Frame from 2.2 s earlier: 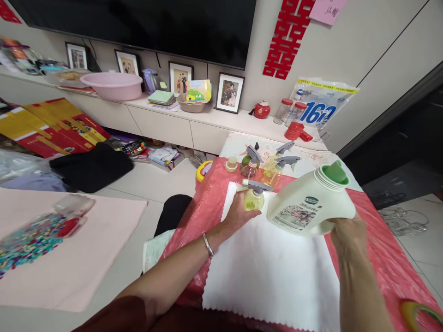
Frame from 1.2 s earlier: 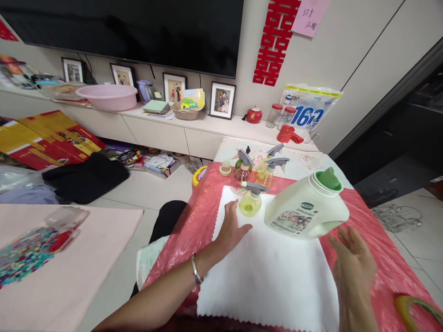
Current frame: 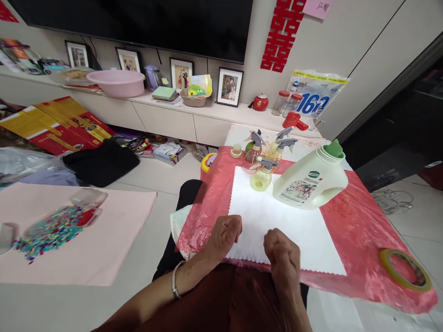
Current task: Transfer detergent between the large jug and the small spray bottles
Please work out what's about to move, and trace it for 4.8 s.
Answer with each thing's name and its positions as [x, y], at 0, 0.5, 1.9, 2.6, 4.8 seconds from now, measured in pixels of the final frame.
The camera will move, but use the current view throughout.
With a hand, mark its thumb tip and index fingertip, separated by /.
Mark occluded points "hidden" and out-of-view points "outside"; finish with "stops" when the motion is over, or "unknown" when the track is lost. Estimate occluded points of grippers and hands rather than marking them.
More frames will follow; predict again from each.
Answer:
small yellow-green spray bottle: [261, 179] [261, 179] [261, 179] [258, 178] [249, 218]
grey and green trigger spray head with tube: [267, 163] [267, 163] [267, 163] [266, 164] [271, 203]
left hand: [237, 217]/[234, 243] [245, 217]/[238, 242] [247, 213]/[240, 236] [246, 206]/[245, 206] [259, 232]/[250, 202]
right hand: [275, 239]/[273, 257] [272, 231]/[269, 252] [266, 222]/[264, 244] [266, 171]/[271, 157] [267, 197]/[262, 192]

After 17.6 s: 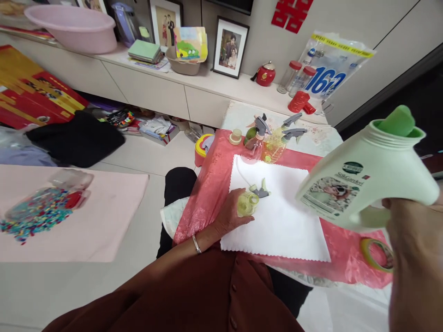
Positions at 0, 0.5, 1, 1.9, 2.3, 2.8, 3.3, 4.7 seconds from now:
large pale green detergent jug: [363, 177] [335, 177] [313, 176] [318, 175] stops
small yellow-green spray bottle: [246, 204] [246, 204] [247, 204] [242, 194] [241, 193] [256, 204] stops
grey and green trigger spray head with tube: [261, 191] [261, 191] [261, 191] [259, 192] [279, 214] [303, 222] [341, 235] [278, 195]
left hand: [254, 221]/[244, 191] [254, 220]/[242, 191] [256, 221]/[243, 190] [249, 211]/[239, 179] [250, 210]/[237, 177] [264, 222]/[256, 190] [264, 225]/[256, 191] [265, 226]/[258, 188]

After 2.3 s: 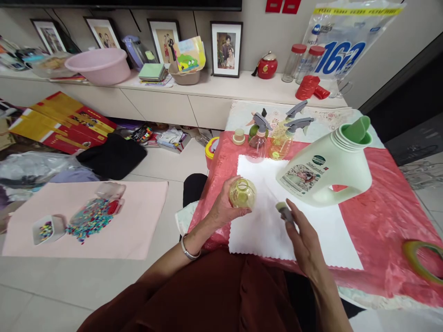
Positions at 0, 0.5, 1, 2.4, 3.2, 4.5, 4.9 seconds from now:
small yellow-green spray bottle: [242, 194] [261, 205] [263, 206] [262, 205] [261, 205] stops
grey and green trigger spray head with tube: [286, 214] [311, 223] [354, 240] [278, 195] [275, 195] [269, 192] [267, 191]
left hand: [252, 212]/[238, 178] [271, 223]/[262, 190] [271, 226]/[262, 190] [273, 227]/[263, 188] [272, 226]/[262, 188] [271, 199]/[266, 198] [266, 201]/[267, 197]

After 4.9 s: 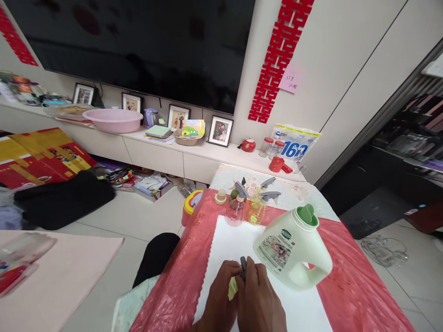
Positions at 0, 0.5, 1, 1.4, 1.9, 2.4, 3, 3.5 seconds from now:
small yellow-green spray bottle: [233, 287] [234, 286] [234, 287] [233, 287] [238, 294] stops
grey and green trigger spray head with tube: [244, 267] [245, 267] [245, 285] [247, 284] [244, 282] [243, 284] [240, 279] [242, 278]
left hand: [242, 281]/[243, 276] [242, 279]/[247, 280] [241, 289]/[243, 273] [241, 288]/[245, 273] [242, 290]/[246, 271] [240, 290]/[247, 272] [237, 282]/[246, 276] [241, 283]/[246, 272]
right hand: [246, 276]/[245, 260] [246, 284]/[243, 255] [260, 279]/[252, 274] [254, 285]/[244, 273] [249, 285]/[247, 272] [248, 290]/[245, 273] [244, 288]/[244, 280] [245, 289]/[244, 272]

